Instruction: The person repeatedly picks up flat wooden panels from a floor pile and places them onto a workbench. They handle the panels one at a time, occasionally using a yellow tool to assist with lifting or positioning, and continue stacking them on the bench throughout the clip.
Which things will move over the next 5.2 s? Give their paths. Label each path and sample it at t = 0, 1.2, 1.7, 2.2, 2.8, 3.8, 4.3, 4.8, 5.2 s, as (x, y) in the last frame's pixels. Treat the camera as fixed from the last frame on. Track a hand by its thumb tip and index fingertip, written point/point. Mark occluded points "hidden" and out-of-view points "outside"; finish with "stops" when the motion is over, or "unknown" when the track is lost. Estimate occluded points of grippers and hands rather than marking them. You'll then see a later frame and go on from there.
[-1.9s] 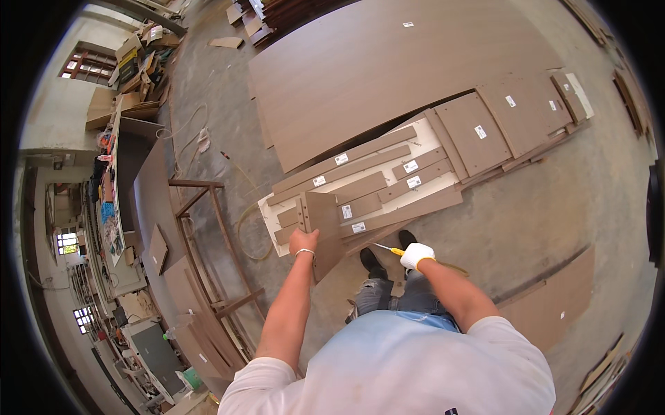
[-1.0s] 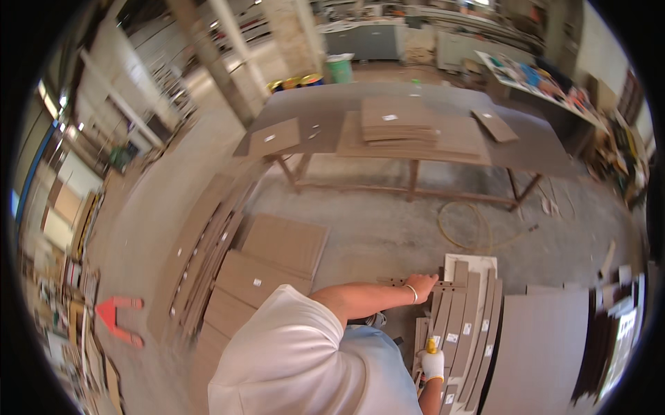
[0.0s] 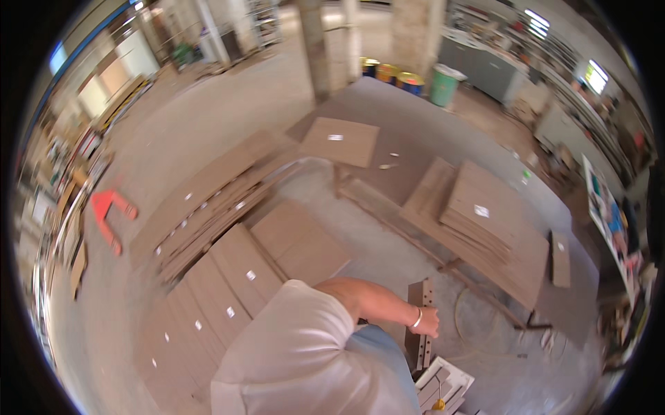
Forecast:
bunch of brown drilled wooden panels: (419, 324) (500, 188) (484, 208) (488, 198) (488, 207) stops
yellow air blow gun with hose: (439, 404) (401, 351) (368, 339) (330, 354) outside outside outside outside outside
left hand: (421, 331)/(427, 333) (461, 178)/(473, 182) (457, 176)/(450, 169) (458, 169)/(452, 173) (385, 364)/(384, 363) outside outside outside outside
right hand: (423, 404)/(421, 404) (390, 347)/(388, 347) (360, 335)/(358, 337) (323, 349)/(322, 350) outside outside outside outside outside

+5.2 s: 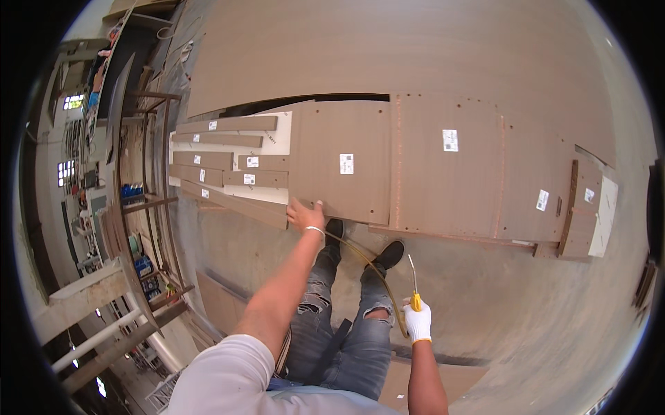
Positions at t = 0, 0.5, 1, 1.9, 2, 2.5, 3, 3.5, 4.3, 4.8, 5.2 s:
yellow air blow gun with hose: (416, 301) (393, 302) (383, 295) (369, 279) (363, 281) (344, 263) (350, 275) (345, 270) (338, 249) (336, 199) (292, 204)
bunch of brown drilled wooden panels: (341, 163) (338, 163) (314, 167) (292, 187) (289, 195) (279, 200) (198, 189) (217, 200) (216, 198) (237, 234) (260, 224)
left hand: (320, 203)/(296, 199) (311, 193)/(297, 197) (287, 201)/(284, 208) (269, 230)/(273, 227) (264, 231)/(270, 230) (289, 237)/(298, 237) (220, 208)/(220, 205) (239, 205)/(227, 196) (227, 191)/(219, 178) (215, 230)/(229, 220) (261, 201)/(273, 206)
right hand: (406, 307)/(404, 303) (388, 307)/(386, 304) (377, 300)/(377, 298) (363, 284)/(364, 281) (359, 285)/(362, 281) (343, 268)/(351, 270) (343, 286)/(348, 284) (336, 283)/(341, 282) (328, 260)/(332, 259) (322, 214)/(333, 215) (280, 222)/(291, 209)

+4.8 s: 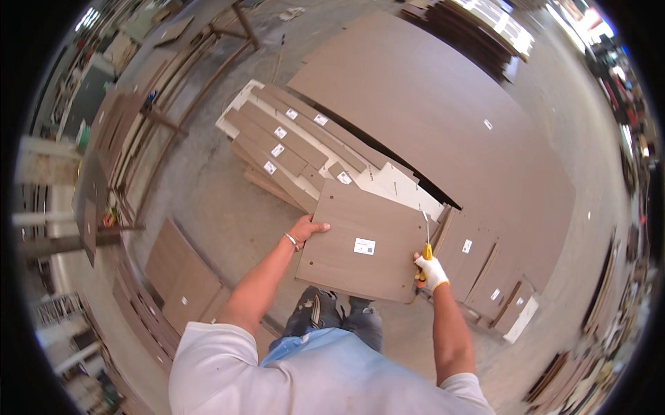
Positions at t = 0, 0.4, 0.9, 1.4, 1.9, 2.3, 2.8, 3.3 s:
yellow air blow gun with hose: (427, 252) (425, 247) (372, 213) (402, 266) (354, 290) (373, 289) (394, 273) (379, 271)
bunch of brown drilled wooden panels: (363, 243) (373, 243) (355, 206) (342, 188) (322, 194) (335, 199) (339, 187) (345, 196)
left hand: (328, 225)/(329, 220) (349, 218)/(339, 222) (356, 220)/(348, 205) (339, 201)/(326, 181) (319, 196)/(303, 182) (325, 202)/(313, 188) (323, 195)/(320, 167) (334, 208)/(334, 191)
right hand: (415, 256)/(416, 259) (407, 253)/(415, 248) (359, 219)/(366, 215) (393, 270)/(393, 266) (361, 293)/(365, 293) (370, 294)/(371, 293) (380, 282)/(381, 282) (384, 279)/(385, 279)

